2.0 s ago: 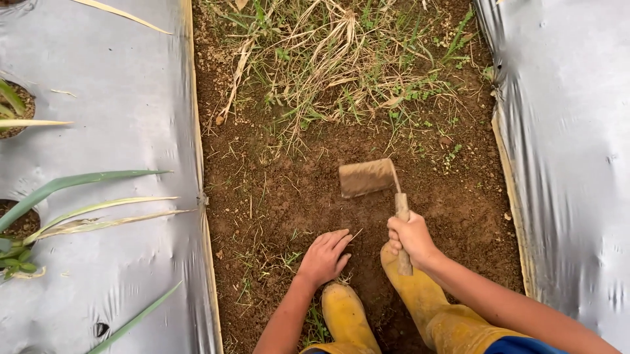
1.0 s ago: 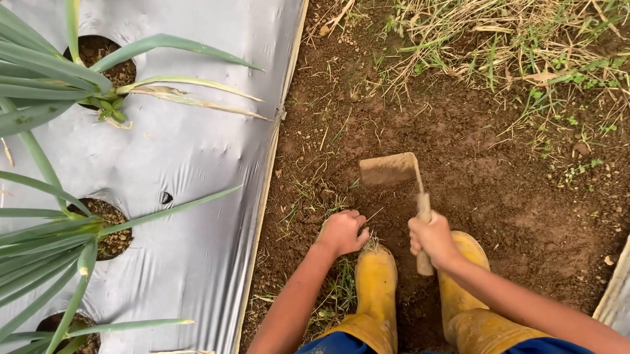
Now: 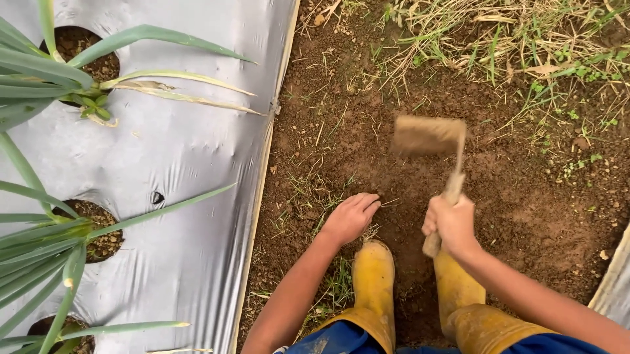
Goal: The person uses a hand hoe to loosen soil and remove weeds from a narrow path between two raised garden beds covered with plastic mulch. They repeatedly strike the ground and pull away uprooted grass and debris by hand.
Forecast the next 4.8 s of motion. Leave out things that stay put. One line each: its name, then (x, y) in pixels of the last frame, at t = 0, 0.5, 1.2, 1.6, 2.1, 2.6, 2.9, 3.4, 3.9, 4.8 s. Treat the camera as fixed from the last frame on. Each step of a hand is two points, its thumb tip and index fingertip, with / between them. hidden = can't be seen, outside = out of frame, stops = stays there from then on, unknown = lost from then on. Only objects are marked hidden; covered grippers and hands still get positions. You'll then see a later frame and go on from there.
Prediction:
hand hoe with wooden handle: (460, 157) (449, 166) (358, 156) (364, 172) (379, 128) (368, 87) (339, 144) (341, 138) (354, 142) (345, 170)
left hand: (373, 213)/(377, 205) (378, 223)/(373, 215) (344, 190)/(341, 188) (337, 195)/(333, 189) (334, 204)/(331, 206) (315, 229)/(312, 232) (357, 217)/(349, 206) (355, 235)/(357, 232) (348, 237)/(351, 236) (323, 195)/(323, 191)
right hand: (431, 206)/(430, 203) (432, 212)/(434, 211) (359, 201)/(359, 204) (373, 217)/(373, 217) (368, 173)/(372, 176) (353, 133)/(356, 136) (344, 185)/(347, 187) (341, 181)/(345, 182) (355, 187)/(357, 189) (355, 212)/(357, 214)

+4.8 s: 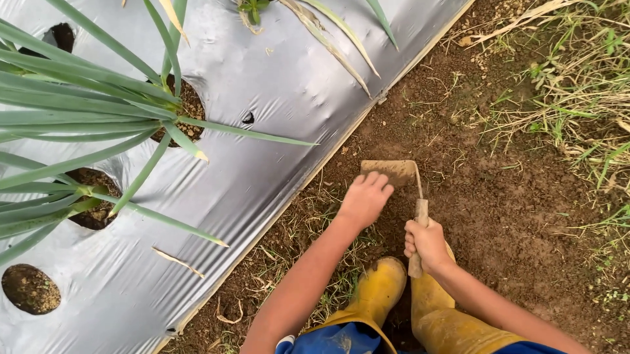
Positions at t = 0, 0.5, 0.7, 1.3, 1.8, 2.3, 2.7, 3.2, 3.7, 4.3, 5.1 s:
hand hoe with wooden handle: (419, 186) (461, 127) (393, 174) (410, 188) (442, 190) (517, 167) (486, 187) (503, 208) (503, 235) (510, 245) (539, 276)
left hand: (383, 197)/(385, 193) (374, 215)/(382, 203) (371, 210)/(381, 202) (382, 206)/(396, 191) (392, 209)/(402, 200) (409, 218)/(414, 209) (424, 221)/(436, 213) (440, 217)/(457, 216) (459, 227)/(479, 223) (468, 246)/(493, 238) (499, 259)/(514, 261)
right hand: (407, 227)/(408, 230) (425, 164)/(427, 167) (384, 215)/(384, 218) (399, 229)/(401, 234) (422, 228)/(418, 240) (476, 199)/(466, 211) (459, 224)/(460, 227) (475, 243)/(474, 246) (473, 268)/(470, 273) (489, 275)/(485, 280) (518, 300)/(511, 315)

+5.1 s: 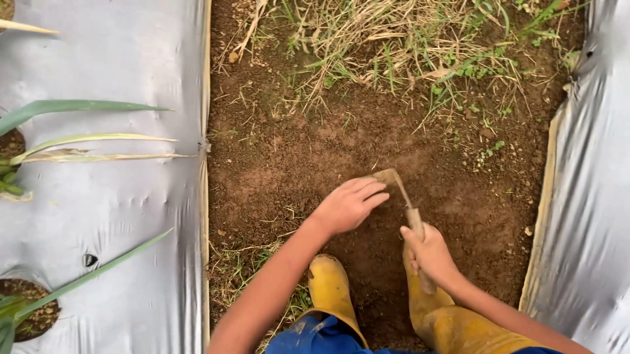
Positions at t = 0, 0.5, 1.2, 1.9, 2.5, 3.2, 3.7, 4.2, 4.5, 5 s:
hand hoe with wooden handle: (406, 196) (437, 179) (424, 197) (425, 198) (436, 197) (425, 185) (433, 198) (403, 184) (458, 140) (420, 171)
left hand: (374, 203)/(385, 196) (371, 247)/(382, 231) (395, 209)/(417, 189) (385, 251)/(414, 213) (349, 253)/(367, 244) (350, 227)/(370, 218) (325, 244)/(330, 234) (316, 258)/(312, 250) (319, 254)/(316, 246) (350, 218)/(373, 203)
right hand: (403, 228)/(408, 242) (424, 210)/(423, 224) (418, 232)/(413, 234) (417, 232)/(416, 232) (422, 229)/(425, 244) (413, 217)/(414, 227) (424, 232)/(424, 243) (396, 220)/(397, 229) (430, 173)/(428, 178) (408, 207)/(408, 215)

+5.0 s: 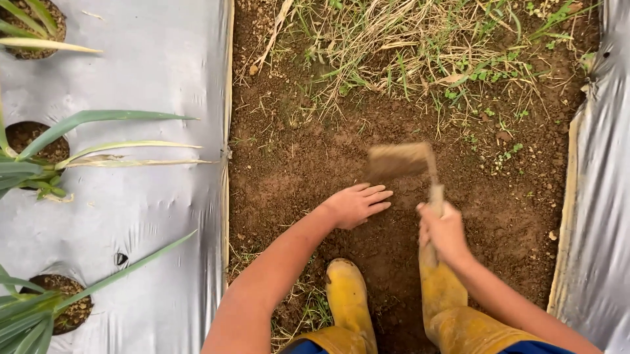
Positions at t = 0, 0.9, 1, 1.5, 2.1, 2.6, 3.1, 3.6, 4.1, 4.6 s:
hand hoe with wooden handle: (433, 172) (556, 148) (524, 175) (539, 164) (539, 161) (557, 190) (517, 215) (556, 226) (519, 213) (520, 222)
left hand: (364, 220)/(387, 205) (377, 237)/(385, 230) (390, 229)/(394, 223) (438, 208)/(453, 206) (439, 194)/(456, 190) (484, 210)/(505, 210) (471, 223)/(485, 225) (445, 219)/(459, 222) (389, 214)/(397, 214) (471, 226)/(478, 229)
right hand: (422, 208)/(421, 215) (515, 177)/(513, 180) (496, 206)/(494, 219) (510, 194)/(506, 206) (514, 193)/(510, 206) (526, 218)/(521, 230) (496, 245)/(489, 256) (521, 250)/(515, 262) (492, 246)/(490, 254) (497, 257)/(497, 265)

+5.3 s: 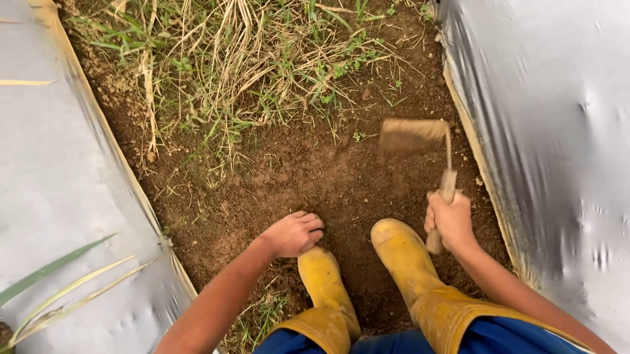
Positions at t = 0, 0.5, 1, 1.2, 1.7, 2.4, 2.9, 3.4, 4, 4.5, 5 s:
hand hoe with wooden handle: (449, 155) (447, 181) (425, 168) (432, 137) (393, 137) (422, 151) (404, 134) (419, 131) (430, 121) (418, 131) (413, 147)
left hand: (319, 241)/(314, 237) (347, 252)/(344, 245) (315, 237)/(308, 232) (341, 201)/(334, 195) (350, 182)/(349, 175) (347, 215)/(360, 201) (316, 245)/(313, 237) (347, 222)/(346, 218) (330, 223)/(346, 211) (326, 223)/(345, 215) (337, 222)/(361, 208)
right hand: (431, 195)/(429, 204) (435, 222)/(434, 233) (410, 208)/(410, 216) (417, 176)/(416, 182) (383, 177)/(387, 183) (402, 191)/(398, 202) (387, 175)/(386, 183) (394, 171)/(397, 176) (402, 164)/(403, 166) (395, 174)/(394, 179) (396, 187)/(395, 192)

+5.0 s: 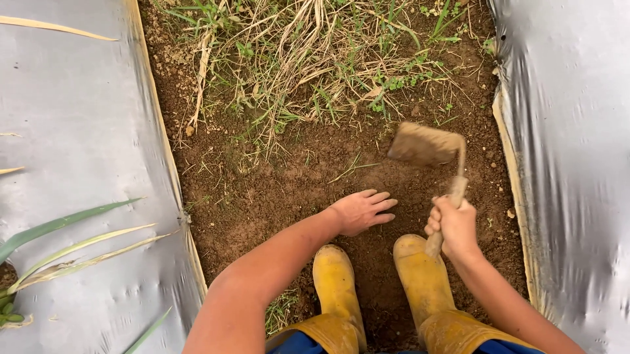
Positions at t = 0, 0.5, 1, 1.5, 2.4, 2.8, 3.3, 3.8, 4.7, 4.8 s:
hand hoe with wooden handle: (462, 163) (451, 175) (462, 185) (439, 180) (439, 165) (455, 177) (434, 181) (394, 122) (453, 34) (454, 24)
left hand: (362, 227)/(390, 217) (345, 236)/(351, 233) (399, 221)/(418, 216) (309, 255)/(323, 240) (344, 225)/(352, 219) (362, 200)/(383, 190) (347, 197)/(349, 190) (326, 177)/(323, 163) (312, 127)/(325, 99) (306, 96)/(325, 81)
right hand: (437, 199)/(435, 204) (431, 216)/(430, 217) (444, 225)/(444, 227) (426, 221)/(431, 223) (418, 201)/(421, 205) (438, 208)/(436, 208) (423, 210)/(423, 211) (396, 150)/(404, 153) (472, 65)/(469, 64) (475, 52)/(473, 42)

